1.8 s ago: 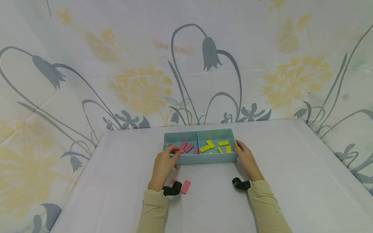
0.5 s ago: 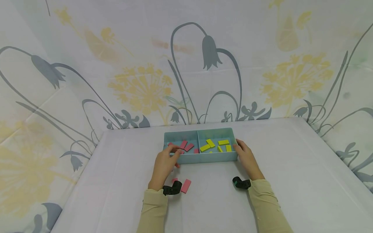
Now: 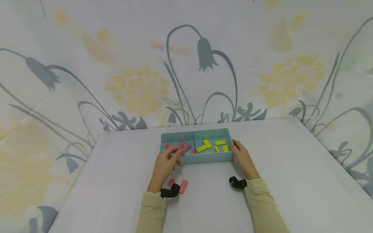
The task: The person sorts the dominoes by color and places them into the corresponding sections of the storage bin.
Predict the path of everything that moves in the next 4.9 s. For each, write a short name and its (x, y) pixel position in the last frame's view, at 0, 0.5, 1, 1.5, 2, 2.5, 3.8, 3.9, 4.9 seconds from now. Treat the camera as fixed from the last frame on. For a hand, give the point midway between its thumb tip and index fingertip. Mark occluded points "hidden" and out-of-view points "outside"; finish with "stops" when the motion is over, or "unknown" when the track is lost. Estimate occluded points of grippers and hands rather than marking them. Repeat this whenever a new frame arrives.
left hand: (184, 151) (179, 161) (177, 166) (181, 174) (183, 181) (182, 181) (177, 178) stops

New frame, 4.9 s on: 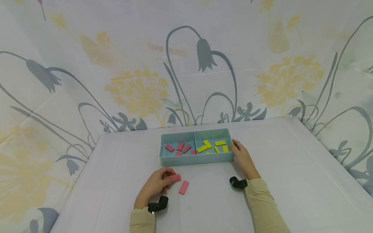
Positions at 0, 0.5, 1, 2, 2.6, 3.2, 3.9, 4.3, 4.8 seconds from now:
pink domino: (174, 178) (172, 174) (171, 173) (171, 174) (167, 169) (161, 161) (167, 155) (169, 152) (171, 147)
left hand: (177, 176) (174, 172) (171, 172) (170, 172) (168, 167) (160, 160) (166, 154) (169, 152) (173, 146)

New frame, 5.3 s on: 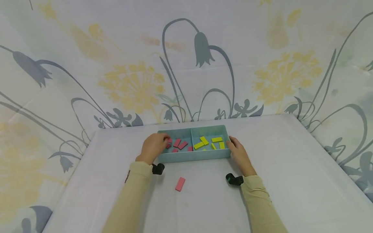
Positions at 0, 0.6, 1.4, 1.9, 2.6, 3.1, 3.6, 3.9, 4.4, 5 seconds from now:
left hand: (171, 139) (172, 139) (172, 143) (171, 141) (180, 143) (180, 155) (183, 167) (184, 171) (187, 176) (185, 176)

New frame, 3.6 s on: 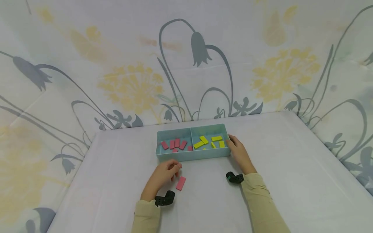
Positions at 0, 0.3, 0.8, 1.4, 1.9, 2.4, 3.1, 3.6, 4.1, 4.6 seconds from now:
pink domino: (181, 184) (181, 184) (181, 186) (182, 185) (182, 184) (182, 183) (179, 177) (177, 172) (172, 163) (167, 152)
left hand: (183, 166) (184, 171) (187, 176) (185, 175) (185, 174) (184, 174) (180, 170) (176, 166) (171, 161) (165, 154)

